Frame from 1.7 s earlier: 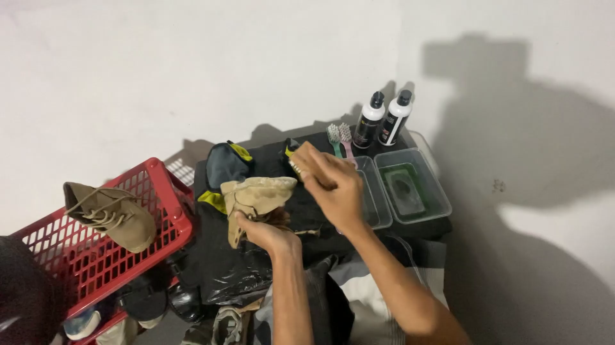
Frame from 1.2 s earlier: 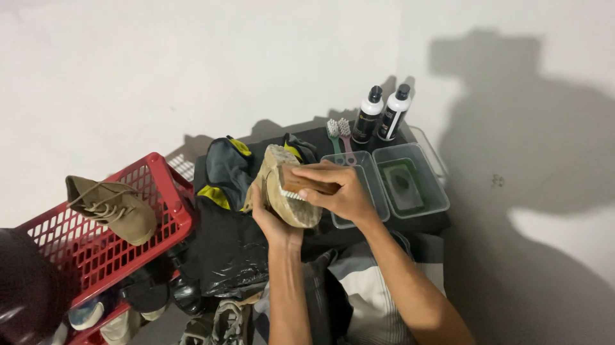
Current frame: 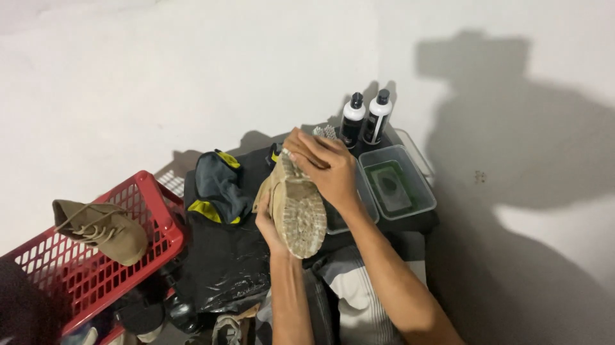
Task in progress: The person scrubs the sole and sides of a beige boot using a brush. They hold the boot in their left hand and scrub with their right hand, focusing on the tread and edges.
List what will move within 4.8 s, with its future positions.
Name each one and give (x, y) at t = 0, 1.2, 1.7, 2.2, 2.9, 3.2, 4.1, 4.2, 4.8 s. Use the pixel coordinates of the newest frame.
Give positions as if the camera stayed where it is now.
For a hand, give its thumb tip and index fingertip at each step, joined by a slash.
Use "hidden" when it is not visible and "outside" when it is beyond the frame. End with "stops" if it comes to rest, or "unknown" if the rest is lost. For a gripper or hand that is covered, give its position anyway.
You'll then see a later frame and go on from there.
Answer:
beige suede boot: (293, 203) (308, 192) (310, 195) (307, 195) stops
wooden scrub brush: (306, 153) (316, 143) (322, 147) (319, 146) (313, 146) (304, 150) (313, 153) (313, 144) (307, 152)
left hand: (276, 186)/(286, 179) (279, 181)/(293, 174) (288, 183)/(298, 176) (278, 189)/(291, 174) (281, 182)/(296, 175) (283, 180)/(294, 172) (279, 183)/(288, 176) stops
right hand: (291, 155)/(298, 133) (299, 151)/(306, 124) (303, 154)/(315, 132) (306, 152)/(315, 130) (298, 149)/(308, 130) (298, 155)/(300, 133) (302, 159)/(307, 134) (303, 149)/(311, 124) (297, 157)/(304, 132)

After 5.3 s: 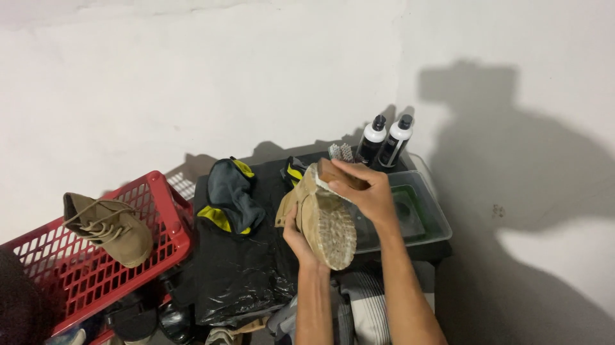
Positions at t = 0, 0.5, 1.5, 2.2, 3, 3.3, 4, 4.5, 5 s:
beige suede boot: (321, 218) (324, 218) (323, 215) (314, 212) (303, 211) (305, 211) (297, 210) (271, 216) (277, 217)
wooden scrub brush: (339, 177) (338, 166) (338, 171) (334, 183) (328, 189) (330, 188) (314, 213) (290, 218) (290, 214)
left hand: (302, 202)/(309, 196) (305, 203)/(311, 197) (303, 203)/(312, 195) (294, 203)/(301, 193) (285, 200)/(291, 206) (289, 199)/(294, 205) (274, 206)/(286, 191) (253, 226)/(263, 209) (257, 218)/(270, 205)
right hand: (330, 181)/(335, 156) (327, 168)/(336, 145) (328, 175)/(332, 153) (322, 184)/(327, 166) (314, 183)/(329, 179) (313, 180)/(326, 176) (309, 231)/(304, 204) (280, 231)/(275, 206) (279, 222)/(280, 197)

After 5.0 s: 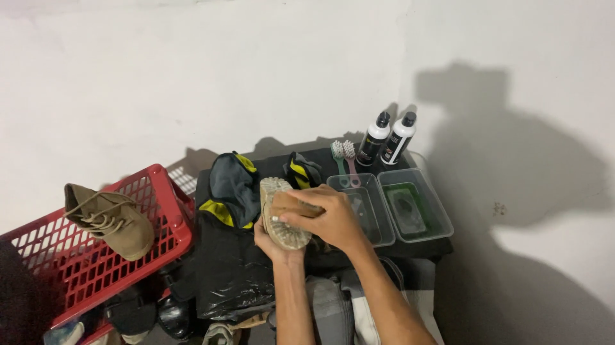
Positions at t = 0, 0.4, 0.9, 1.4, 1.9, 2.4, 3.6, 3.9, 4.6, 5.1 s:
beige suede boot: (280, 213) (272, 217) (294, 203) (295, 202) (288, 213) (281, 222) (287, 219) (285, 216) (282, 217) (291, 220)
wooden scrub brush: (295, 208) (300, 213) (315, 203) (320, 200) (302, 238) (304, 220) (308, 197) (312, 199) (300, 206) (310, 192)
left hand: (260, 214)/(272, 200) (260, 209)/(275, 201) (275, 188)/(293, 183) (278, 200)/(292, 197) (262, 211)/(286, 205) (258, 215)/(278, 205) (270, 208)/(286, 203) stops
right hand: (285, 216)/(285, 191) (285, 225)/(288, 197) (301, 211)/(310, 183) (305, 206)/(316, 181) (288, 252)/(287, 218) (294, 242)/(293, 202) (298, 206)/(308, 176) (302, 203)/(315, 180) (292, 209)/(299, 183) (300, 200)/(302, 174)

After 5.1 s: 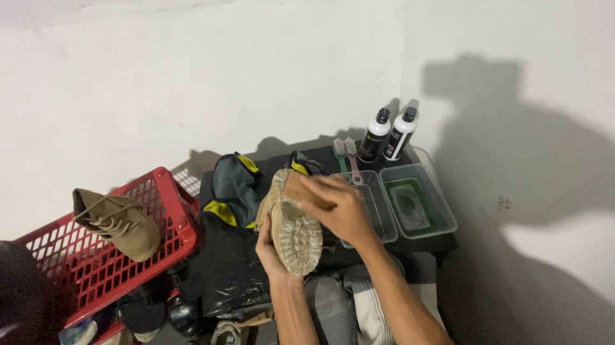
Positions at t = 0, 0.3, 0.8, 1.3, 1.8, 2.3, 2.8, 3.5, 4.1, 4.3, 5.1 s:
beige suede boot: (291, 220) (292, 224) (279, 218) (276, 222) (263, 221) (251, 221) (263, 229) (281, 225) (280, 227) (278, 232) (268, 226)
wooden scrub brush: (307, 193) (306, 197) (308, 179) (311, 199) (304, 240) (295, 230) (302, 200) (314, 170) (318, 176) (320, 195) (295, 230)
left hand: (268, 210)/(285, 202) (269, 213)/(285, 203) (276, 207)/(280, 219) (275, 216)/(280, 222) (260, 216)/(265, 217) (246, 220)/(254, 244) (246, 227)/(257, 221) (282, 230)/(296, 220) (282, 228)/(298, 221) (281, 224)/(296, 215) (255, 236)/(267, 225)
right hand: (298, 201)/(299, 175) (296, 203)/(299, 177) (300, 186)/(300, 165) (306, 213)/(300, 192) (303, 256)/(291, 232) (290, 244)/(282, 222) (293, 213)/(297, 187) (306, 181)/(313, 158) (316, 180)/(313, 160) (314, 205)/(315, 182) (286, 248)/(281, 220)

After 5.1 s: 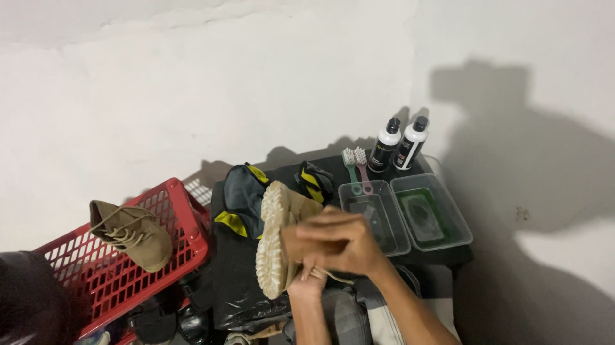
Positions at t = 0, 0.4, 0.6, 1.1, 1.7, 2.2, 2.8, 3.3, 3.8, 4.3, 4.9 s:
beige suede boot: (281, 235) (278, 229) (276, 234) (277, 238) (304, 245) (315, 243) (308, 247) (306, 247) (307, 246) (311, 245) (304, 245)
wooden scrub brush: (309, 242) (293, 275) (300, 248) (311, 228) (319, 214) (336, 187) (327, 212) (322, 213) (325, 210) (334, 194) (318, 218)
left hand: (267, 245)/(280, 234) (261, 243)/(273, 231) (275, 230)/(289, 216) (267, 237)/(281, 220) (280, 229)/(302, 213) (294, 224)/(310, 215) (289, 228)/(304, 213) (285, 228)/(303, 213) (285, 230)/(300, 213) (290, 226)/(306, 212) (279, 230)/(296, 216)
right hand: (301, 261)/(296, 232) (293, 287)/(284, 256) (293, 266)/(292, 234) (303, 243)/(307, 215) (308, 229)/(315, 197) (326, 197)/(334, 171) (318, 224)/(326, 198) (315, 226)/(323, 201) (317, 222)/(325, 195) (325, 204)/(336, 178) (309, 227)/(315, 199)

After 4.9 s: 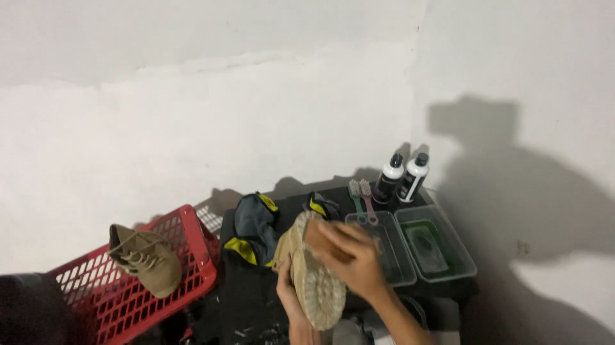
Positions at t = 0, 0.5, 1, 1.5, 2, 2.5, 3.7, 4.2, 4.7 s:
beige suede boot: (311, 269) (316, 270) (324, 268) (319, 270) (317, 268) (312, 264) (321, 271) stops
wooden scrub brush: (327, 242) (335, 221) (346, 219) (343, 223) (338, 246) (334, 240) (339, 232) (345, 216) (343, 221)
left hand: (288, 255)/(304, 242) (294, 254)/(312, 243) (304, 255)/(317, 242) (298, 250)/(313, 243) (293, 249)/(309, 238) (291, 250)/(306, 242) (300, 256)/(313, 243) stops
right hand: (317, 251)/(324, 224) (326, 228)/(335, 205) (338, 228)/(348, 205) (333, 227)/(341, 206) (325, 258)/(330, 232) (324, 244)/(331, 220) (330, 241)/(340, 217) (336, 225)/(346, 203) (332, 230)/(344, 207)

